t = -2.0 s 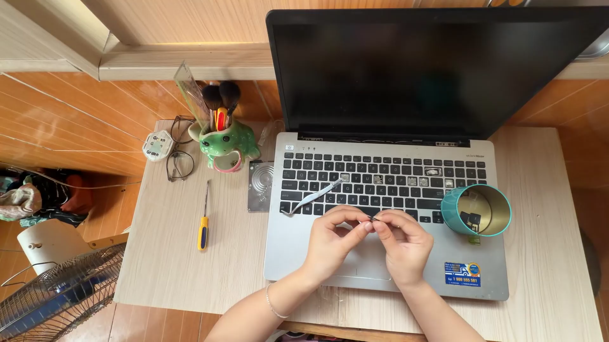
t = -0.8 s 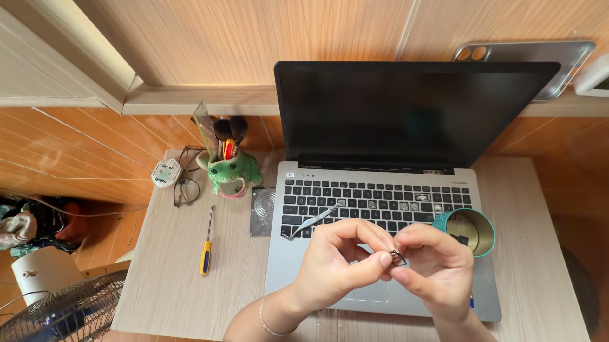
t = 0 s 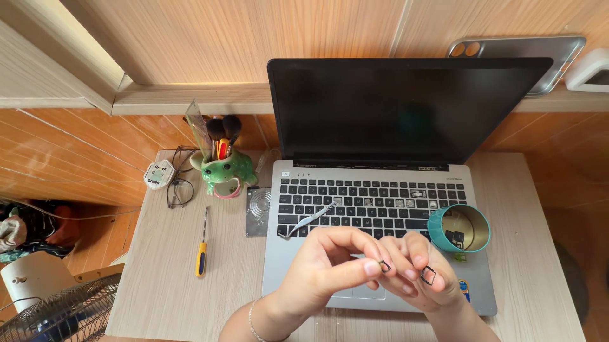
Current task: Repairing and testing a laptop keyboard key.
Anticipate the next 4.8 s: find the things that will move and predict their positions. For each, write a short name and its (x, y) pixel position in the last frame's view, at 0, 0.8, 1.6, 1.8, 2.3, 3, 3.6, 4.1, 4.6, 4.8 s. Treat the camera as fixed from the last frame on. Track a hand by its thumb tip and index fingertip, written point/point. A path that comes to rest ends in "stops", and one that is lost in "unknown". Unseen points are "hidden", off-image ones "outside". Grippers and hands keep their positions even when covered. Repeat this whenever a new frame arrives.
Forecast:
small black inner key hinge piece: (384, 266) (385, 277) (401, 274) (401, 274) (402, 278) (391, 262) (393, 247) (395, 247) stops
black square outer key hinge frame: (428, 276) (427, 265) (405, 272) (404, 274) (408, 273) (396, 261) (400, 244) stops
left hand: (374, 265)/(378, 264) (376, 280)/(373, 277) (391, 280)/(391, 275) (390, 279)/(390, 275) (388, 281)/(391, 279) (383, 270)/(379, 265) (384, 253)/(383, 251) (389, 253)/(387, 251) (393, 260)/(388, 257) (391, 257)/(386, 255)
right hand: (438, 285)/(424, 267) (439, 279)/(429, 252) (407, 283)/(407, 259) (408, 287)/(400, 265) (422, 283)/(406, 264) (404, 270)/(402, 264) (413, 249)/(404, 241) (405, 258)/(403, 249) (417, 254)/(411, 256) (414, 257)/(407, 256)

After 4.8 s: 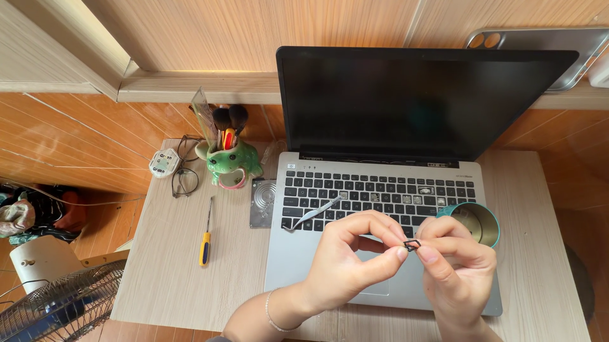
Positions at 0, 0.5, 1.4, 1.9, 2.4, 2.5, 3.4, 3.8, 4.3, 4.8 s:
small black inner key hinge piece: (409, 247) (411, 251) (407, 257) (405, 257) (405, 258) (405, 258) (403, 259) (404, 262) (405, 248) (398, 242)
black square outer key hinge frame: (413, 244) (414, 249) (411, 253) (406, 256) (407, 258) (407, 259) (405, 260) (407, 262) (407, 247) (400, 242)
left hand: (402, 255)/(397, 252) (404, 259)/(406, 238) (398, 264)/(397, 262) (398, 263)/(387, 252) (399, 262)/(396, 258) (398, 263)/(396, 258) (396, 264)/(394, 260) (397, 269)/(397, 262) (396, 255)/(396, 248) (390, 245)/(390, 241)
right hand: (424, 255)/(417, 253) (421, 257)/(420, 255) (422, 257)/(423, 251) (416, 265)/(416, 256) (416, 267)/(417, 260) (416, 267)/(417, 260) (414, 266)/(416, 262) (418, 268)/(415, 264) (417, 256)/(412, 250) (409, 251)/(402, 244)

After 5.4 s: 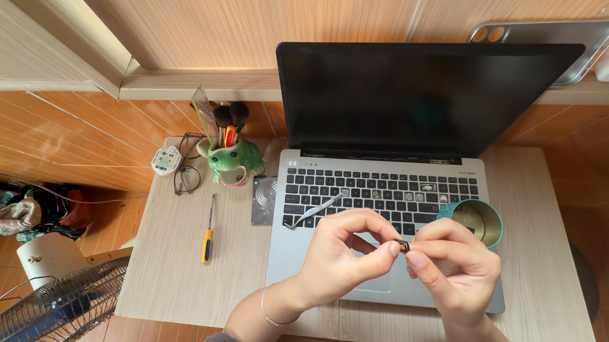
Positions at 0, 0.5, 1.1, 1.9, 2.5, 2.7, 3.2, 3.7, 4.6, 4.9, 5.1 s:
small black inner key hinge piece: (402, 246) (405, 249) (407, 258) (410, 253) (413, 249) (411, 248) (407, 245) (410, 256) (409, 239) stops
black square outer key hinge frame: (404, 246) (407, 248) (410, 257) (421, 237) (415, 243) (416, 242) (411, 245) (412, 255) (411, 234) stops
left hand: (394, 250)/(394, 246) (399, 255)/(397, 249) (402, 265)/(399, 258) (404, 253)/(415, 233) (407, 260)/(405, 247) (403, 256)/(401, 252) (397, 245)/(398, 244) (404, 262)/(399, 253) (401, 244)/(402, 240) stops
right hand: (412, 255)/(410, 249) (414, 256)/(418, 245) (414, 265)/(418, 259) (428, 245)/(422, 247) (430, 247)/(418, 247) (433, 247)/(420, 248) (429, 248)/(412, 253) (425, 256)/(417, 246) (421, 237)/(417, 233) (418, 239)/(416, 234) (416, 240)/(415, 234)

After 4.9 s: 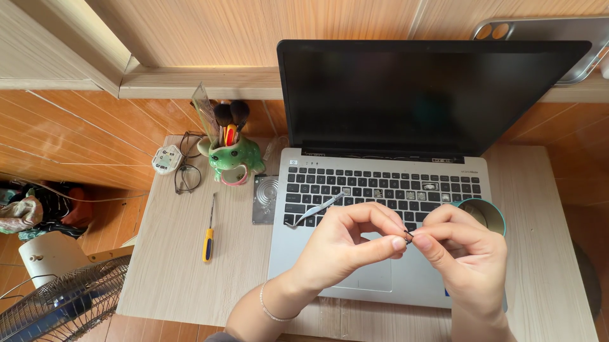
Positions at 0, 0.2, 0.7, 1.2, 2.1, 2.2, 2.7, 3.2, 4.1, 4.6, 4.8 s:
small black inner key hinge piece: (408, 238) (408, 238) (407, 240) (406, 232) (407, 232) (407, 233) (408, 235) (416, 243) (415, 252) (407, 246) (411, 248)
black square outer key hinge frame: (410, 235) (410, 235) (409, 237) (408, 231) (410, 232) (410, 233) (411, 236) (419, 244) (418, 252) (409, 245) (414, 248)
left hand: (397, 242)/(399, 239) (398, 244)/(399, 241) (401, 246)/(394, 241) (398, 237)/(396, 231) (396, 234)/(370, 223) (396, 234)/(369, 223) (396, 237)/(366, 225) (395, 237)/(395, 232) (403, 257)/(406, 255) (403, 252)/(388, 246) (407, 255)/(395, 250)
right hand: (418, 240)/(416, 235) (417, 241)/(415, 234) (416, 240)/(416, 236) (414, 234)/(418, 226) (419, 238)/(414, 231) (417, 240)/(413, 233) (420, 242)/(414, 234) (428, 249)/(425, 242) (421, 255)/(424, 253) (412, 249)/(420, 246) (415, 251)/(422, 248)

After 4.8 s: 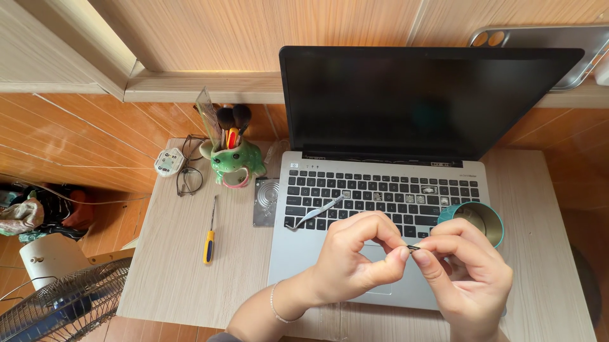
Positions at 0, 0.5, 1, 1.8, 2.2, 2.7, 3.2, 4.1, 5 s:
small black inner key hinge piece: (411, 248) (408, 243) (415, 248) (414, 248) (416, 249) (406, 254) (417, 259) (406, 263) (406, 257)
black square outer key hinge frame: (414, 248) (410, 242) (418, 247) (417, 246) (418, 248) (408, 254) (419, 258) (409, 264) (409, 258)
left hand: (407, 254)/(395, 250) (409, 250)/(392, 243) (406, 254)/(406, 251) (399, 248)/(406, 249) (404, 253)/(409, 250) (401, 260)/(388, 255) (404, 264)/(407, 260) (399, 265)/(394, 264) (403, 264)/(391, 259)
right hand: (416, 251)/(422, 248) (411, 243)/(420, 242) (424, 253)/(428, 252) (426, 250)/(425, 254) (422, 252)/(426, 251) (412, 257)/(422, 256) (424, 261)/(429, 260) (418, 273)/(415, 263) (412, 266)/(420, 263)

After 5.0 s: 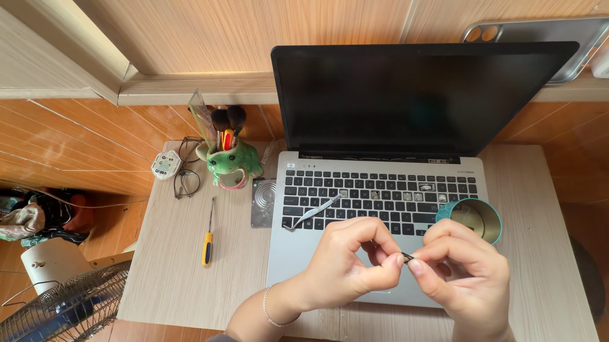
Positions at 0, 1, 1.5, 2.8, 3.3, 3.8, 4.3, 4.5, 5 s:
small black inner key hinge piece: (405, 256) (413, 275) (410, 281) (411, 271) (415, 275) (413, 274) (415, 276) (416, 274) (409, 274)
black square outer key hinge frame: (408, 257) (419, 276) (420, 288) (426, 272) (422, 276) (418, 276) (420, 279) (420, 277) (425, 274)
left hand: (402, 264)/(390, 259) (404, 284)/(410, 266) (399, 291)/(394, 278) (399, 275)/(404, 257) (402, 278)/(404, 256) (405, 279)/(411, 265) (405, 279)/(408, 269) (404, 274)/(409, 267) (402, 280)/(396, 271)
right hand: (411, 265)/(419, 262) (428, 283)/(422, 279) (426, 294)/(422, 289) (424, 276)/(435, 254) (418, 281)/(427, 259) (409, 280)/(425, 261) (412, 285)/(426, 263) (412, 281)/(427, 262) (419, 282)/(430, 263)

